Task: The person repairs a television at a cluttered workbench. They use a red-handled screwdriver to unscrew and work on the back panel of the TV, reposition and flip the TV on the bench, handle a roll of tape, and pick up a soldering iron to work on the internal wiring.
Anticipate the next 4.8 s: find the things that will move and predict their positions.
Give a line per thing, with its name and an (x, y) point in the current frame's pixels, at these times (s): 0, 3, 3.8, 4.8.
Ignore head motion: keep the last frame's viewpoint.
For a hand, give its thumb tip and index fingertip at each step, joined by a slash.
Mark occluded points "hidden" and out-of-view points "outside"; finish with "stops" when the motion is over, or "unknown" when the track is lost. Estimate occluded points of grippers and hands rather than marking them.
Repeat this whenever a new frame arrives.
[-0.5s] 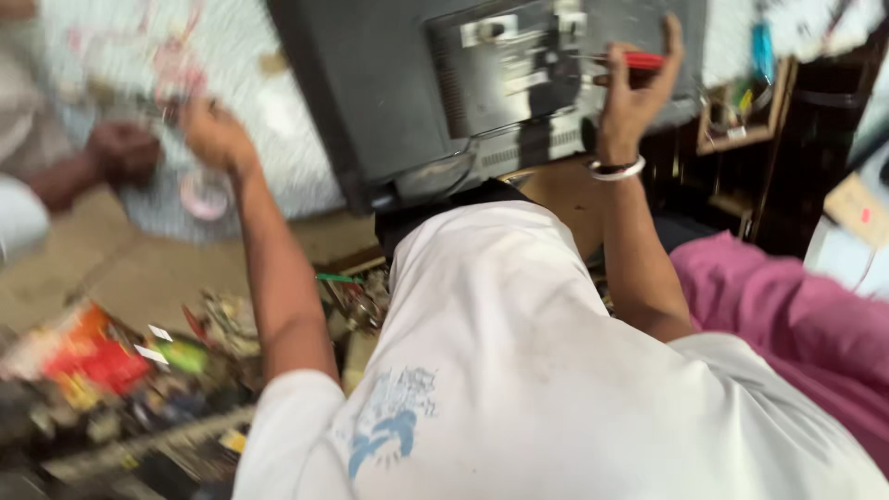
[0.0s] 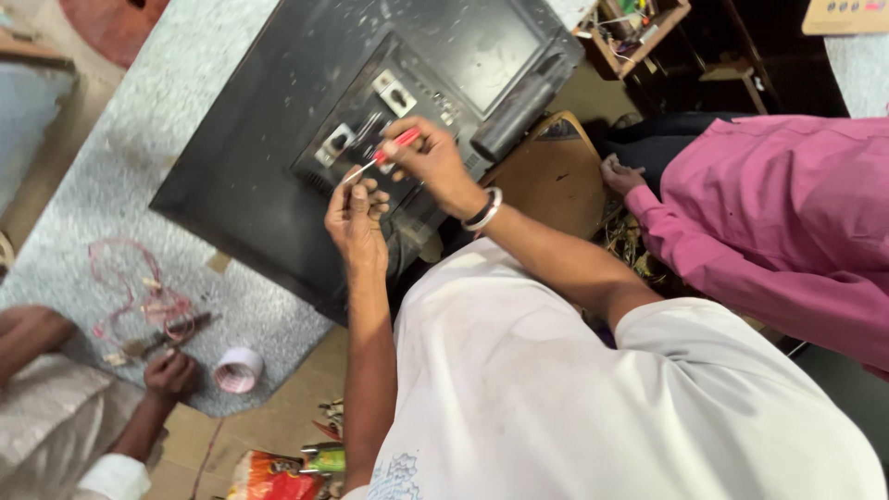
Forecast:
red-handled screwdriver: (386, 150) (345, 262) (443, 277) (431, 239)
left hand: (357, 184)/(358, 168) (322, 221)/(343, 225) (462, 248)/(461, 254) (442, 218)/(447, 215)

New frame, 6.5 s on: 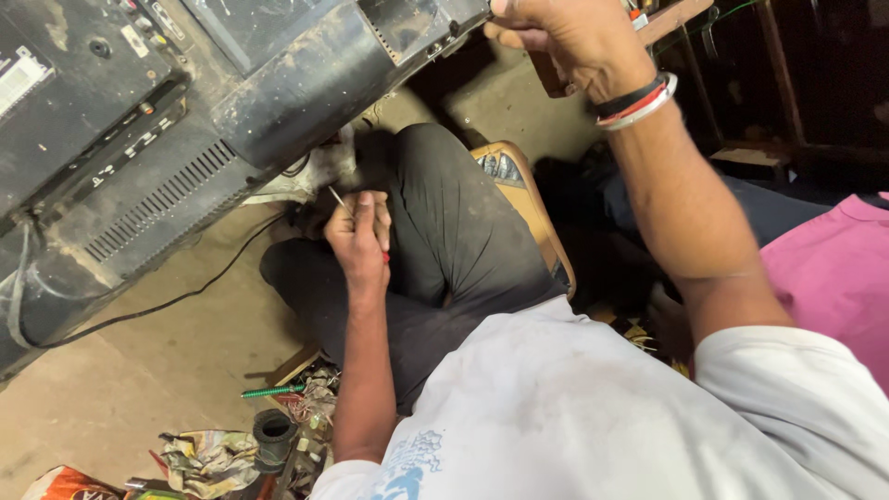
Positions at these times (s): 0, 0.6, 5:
left hand: (364, 194)/(382, 200) (355, 201)/(374, 206) outside
right hand: (506, 8)/(505, 2) (520, 19)/(513, 26) outside

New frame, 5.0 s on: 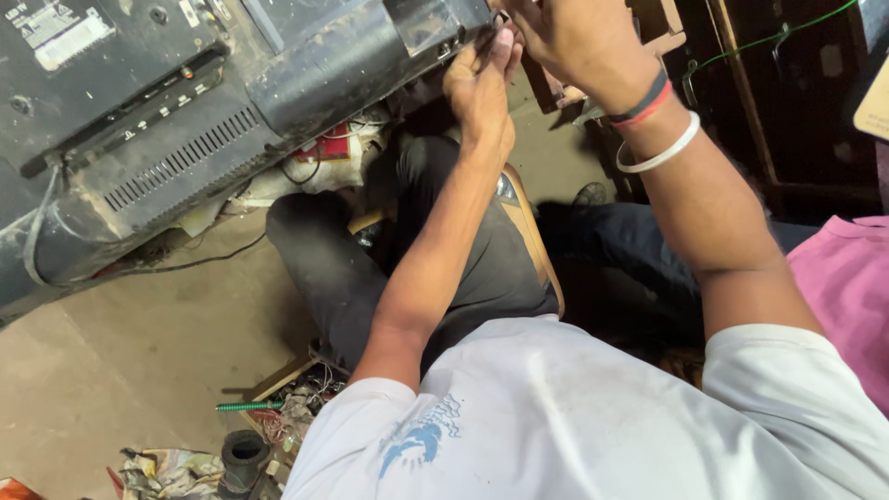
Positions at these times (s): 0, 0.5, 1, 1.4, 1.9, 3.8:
red-handled screwdriver: hidden hidden outside (531, 188) hidden hidden
tan stool with taped corners: (522, 229) (522, 229) (522, 229) (500, 197) (520, 261) hidden
left hand: (504, 33)/(502, 21) (503, 33)/(503, 20) (498, 24)/(503, 15) (500, 110)/(508, 97) (626, 10)/outside unknown

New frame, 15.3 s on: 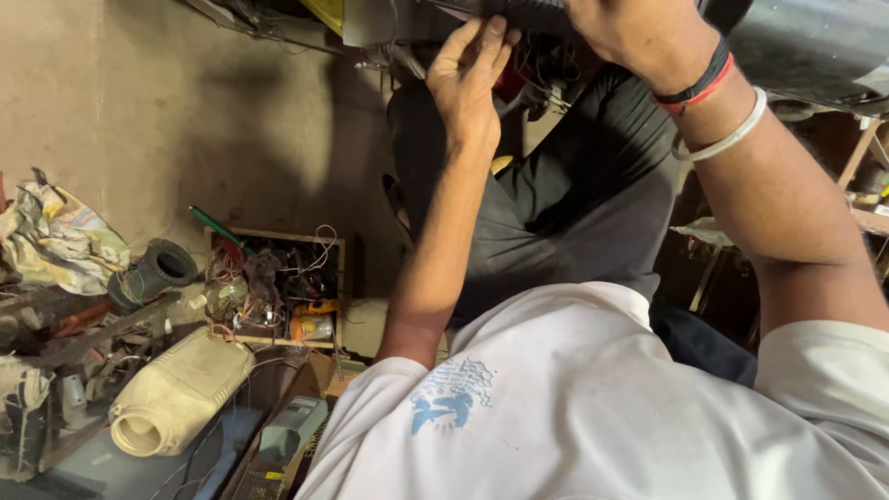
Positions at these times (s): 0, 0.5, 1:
left hand: (496, 29)/(494, 18) (505, 31)/(501, 25) (497, 42)/(500, 37)

